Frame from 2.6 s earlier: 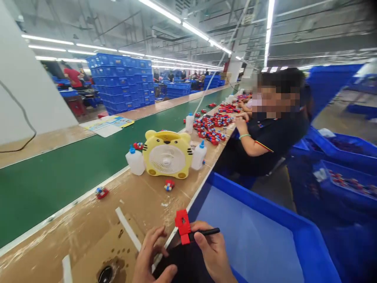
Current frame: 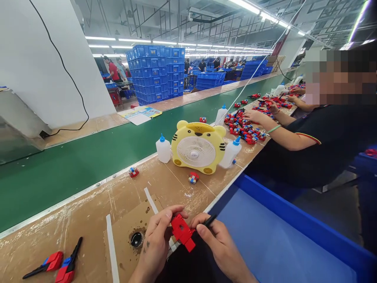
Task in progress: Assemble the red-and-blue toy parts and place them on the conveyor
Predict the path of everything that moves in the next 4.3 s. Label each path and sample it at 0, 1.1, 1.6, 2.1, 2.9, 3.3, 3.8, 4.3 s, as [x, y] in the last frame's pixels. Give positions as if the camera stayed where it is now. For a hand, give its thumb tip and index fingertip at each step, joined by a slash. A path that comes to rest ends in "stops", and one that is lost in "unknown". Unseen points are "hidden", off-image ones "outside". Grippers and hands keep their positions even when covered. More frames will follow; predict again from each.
red toy with black barrel: [183, 232] [240, 154] [238, 157] stops
red, blue and white toy body: [134, 172] [134, 172] [134, 172] [134, 172] [151, 207] [163, 212] [165, 210] [160, 214]
red-and-blue part with black barrel: [68, 266] [68, 266] [68, 266] [68, 266] [79, 255] [99, 246] [132, 245] [135, 240]
right hand: [199, 224]/[193, 230] [245, 151]/[247, 150] [235, 204]/[231, 203] [140, 183]/[135, 174] [144, 220]/[147, 203] [165, 205]/[158, 201] [169, 204]/[163, 200] [164, 217]/[162, 201]

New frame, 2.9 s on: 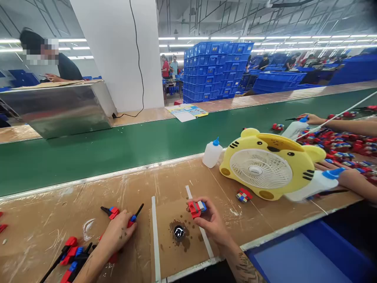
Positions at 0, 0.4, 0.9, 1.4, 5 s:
red, blue and white toy body: [197, 208] [206, 218] [208, 218] [204, 222] [170, 152]
red, blue and white toy body: [244, 195] [244, 195] [244, 195] [244, 195] [294, 258]
red-and-blue part with black barrel: [133, 219] [154, 223] [181, 240] [183, 239] [166, 151]
left hand: [135, 223]/[134, 223] [154, 230]/[158, 214] [175, 244]/[192, 245] [177, 242]/[191, 242] unknown
right hand: [196, 219]/[197, 203] [215, 213]/[205, 205] [219, 213]/[210, 206] [216, 227]/[210, 206] outside/[307, 251]

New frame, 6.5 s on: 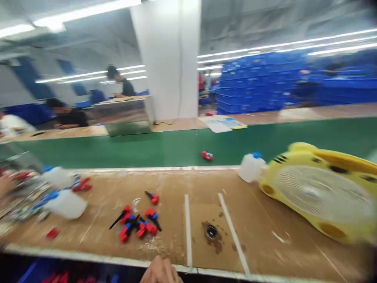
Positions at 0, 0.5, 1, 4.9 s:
bunch of red-and-blue barrel parts: [137, 223] [137, 223] [137, 223] [139, 199]

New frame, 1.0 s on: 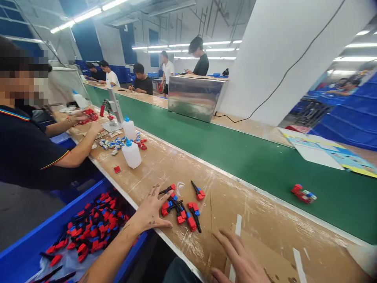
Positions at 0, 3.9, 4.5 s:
bunch of red-and-blue barrel parts: [181, 209] [190, 185] [187, 185]
left hand: [171, 228]/[172, 193] [184, 184]/[180, 173] [176, 188]/[173, 177]
right hand: [207, 263]/[205, 224] [183, 184]/[187, 175] [185, 197]/[195, 184]

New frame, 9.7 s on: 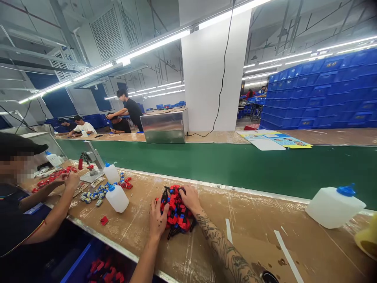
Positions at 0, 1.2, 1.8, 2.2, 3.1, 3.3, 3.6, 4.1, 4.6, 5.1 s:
bunch of red-and-blue barrel parts: [178, 215] [189, 194] stops

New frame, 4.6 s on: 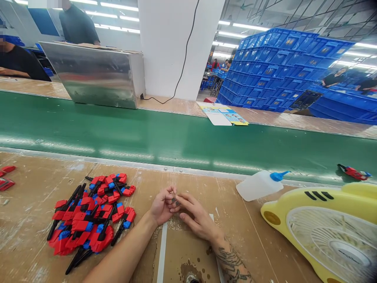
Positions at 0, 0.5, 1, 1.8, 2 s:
left hand: [174, 198]/[174, 193] [176, 201]/[178, 193] [178, 197]/[178, 191] [184, 199]/[183, 194] [185, 199]/[184, 195]
right hand: [182, 215]/[175, 197] [181, 218]/[176, 195] [182, 215]/[177, 192] [189, 204]/[183, 196] [190, 203]/[184, 198]

